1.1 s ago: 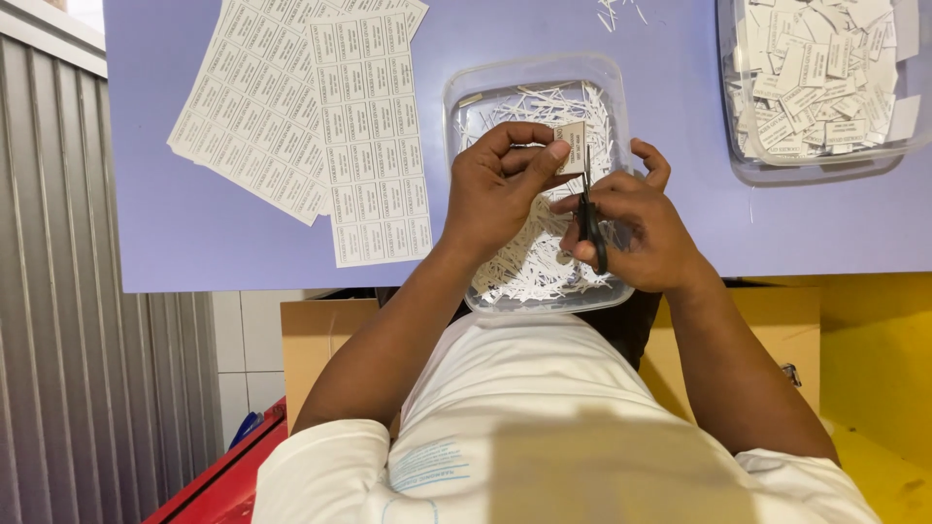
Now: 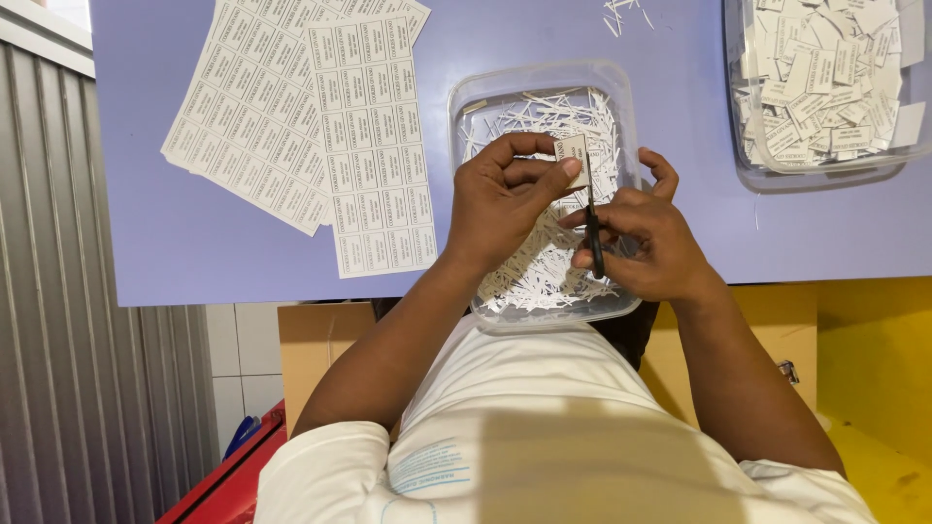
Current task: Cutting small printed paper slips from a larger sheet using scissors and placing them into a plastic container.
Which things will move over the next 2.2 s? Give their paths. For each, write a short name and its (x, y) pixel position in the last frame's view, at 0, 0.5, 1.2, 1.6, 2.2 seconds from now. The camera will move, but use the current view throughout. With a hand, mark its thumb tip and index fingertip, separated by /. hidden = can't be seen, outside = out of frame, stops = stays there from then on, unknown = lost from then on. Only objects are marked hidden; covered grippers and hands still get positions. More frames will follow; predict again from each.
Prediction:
left hand: (571, 166)/(556, 147) (583, 178)/(570, 156) (568, 169)/(558, 156) (557, 152)/(544, 144) (578, 180)/(564, 159)

